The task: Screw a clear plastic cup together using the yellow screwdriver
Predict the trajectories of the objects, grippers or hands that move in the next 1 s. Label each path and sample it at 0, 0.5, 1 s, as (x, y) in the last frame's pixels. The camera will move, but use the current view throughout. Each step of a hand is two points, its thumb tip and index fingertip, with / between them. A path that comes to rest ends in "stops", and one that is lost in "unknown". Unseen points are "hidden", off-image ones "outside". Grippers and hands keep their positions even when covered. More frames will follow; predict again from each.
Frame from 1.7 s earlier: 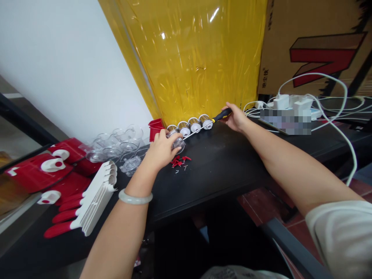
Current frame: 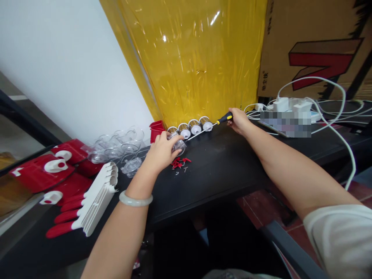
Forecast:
yellow and black screwdriver: (216, 123) (216, 129) (206, 135)
clear plastic cup: (178, 146) (191, 144) (183, 144)
left hand: (180, 150)/(182, 139) (187, 140)/(199, 143) (179, 140)/(189, 141)
right hand: (228, 108)/(231, 112) (223, 116)/(224, 120) (211, 133)/(214, 130)

